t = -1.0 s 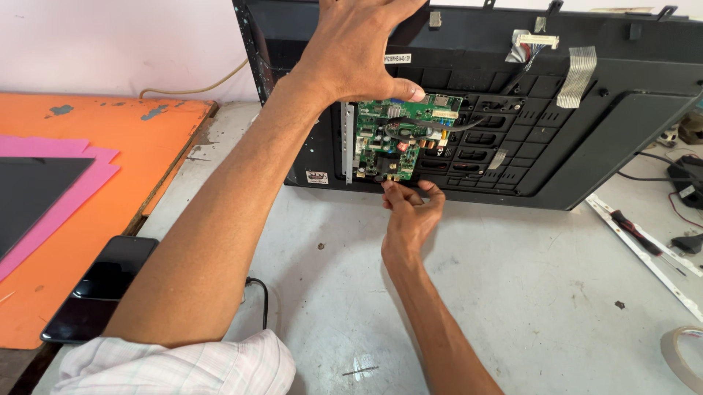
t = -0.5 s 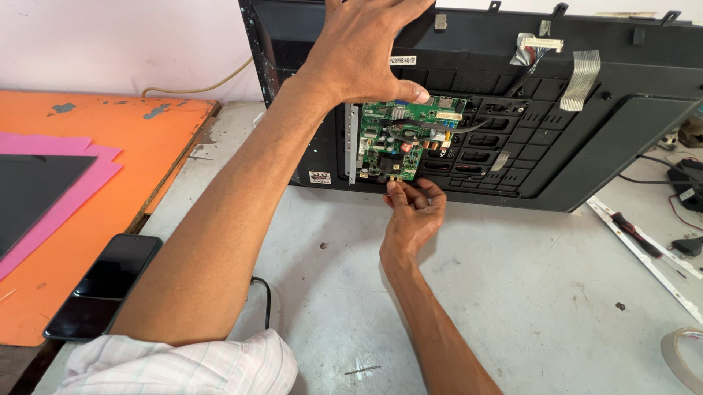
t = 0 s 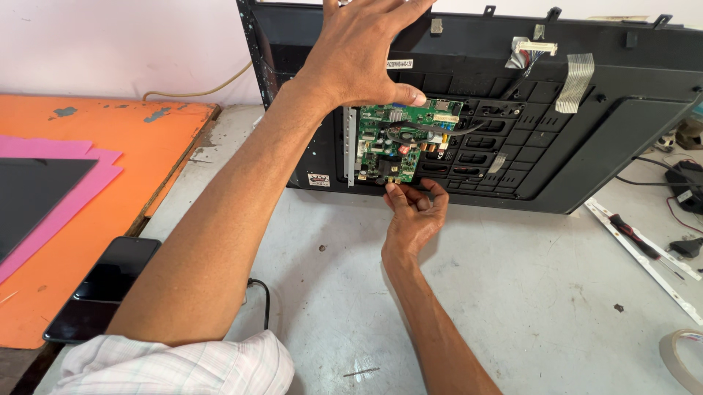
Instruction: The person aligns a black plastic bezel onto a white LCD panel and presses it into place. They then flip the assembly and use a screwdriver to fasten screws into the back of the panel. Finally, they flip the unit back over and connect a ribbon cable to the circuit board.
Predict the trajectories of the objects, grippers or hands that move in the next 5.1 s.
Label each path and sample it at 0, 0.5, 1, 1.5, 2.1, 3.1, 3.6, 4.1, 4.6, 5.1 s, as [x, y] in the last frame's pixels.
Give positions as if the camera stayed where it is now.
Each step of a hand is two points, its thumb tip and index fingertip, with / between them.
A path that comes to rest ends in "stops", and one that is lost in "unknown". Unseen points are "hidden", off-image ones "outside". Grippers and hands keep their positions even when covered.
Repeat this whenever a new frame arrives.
left hand: [416, 107]/outside [415, 107]/outside [416, 105]/outside [418, 100]/outside [418, 99]/outside [419, 94]/[426, 0] [418, 96]/[426, 4] [418, 96]/[423, 9] [420, 103]/outside [415, 105]/outside
right hand: [391, 184]/[415, 181] [392, 183]/[411, 182] [389, 187]/[410, 180] [390, 185]/[410, 179] [391, 183]/[411, 180] [392, 179]/[410, 177] [392, 179]/[409, 175] [393, 178]/[407, 177] [399, 181]/[409, 181] [429, 174]/[434, 174]

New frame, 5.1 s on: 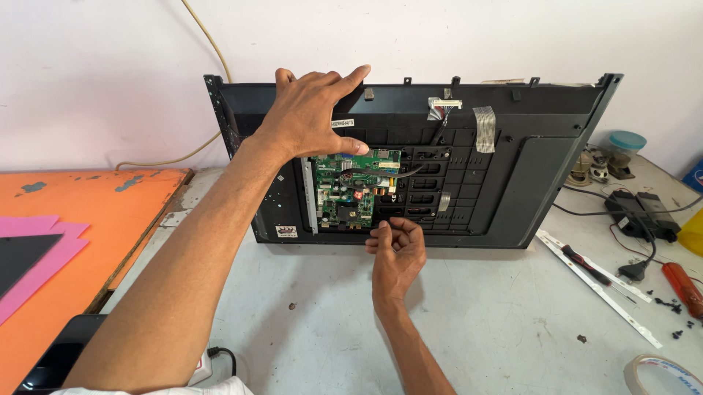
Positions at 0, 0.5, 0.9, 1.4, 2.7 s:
black TV panel assembly with green circuit board: [405, 167] [401, 166] [400, 167] [400, 168] [389, 170]
left hand: [360, 164]/[359, 74] [363, 163]/[362, 70] [359, 165]/[357, 75] [356, 170]/[351, 77] [341, 172]/[358, 65]
right hand: [382, 222]/[387, 222] [363, 217]/[392, 172] [361, 223]/[392, 172] [410, 201]/[409, 179] [483, 213]/[456, 202]

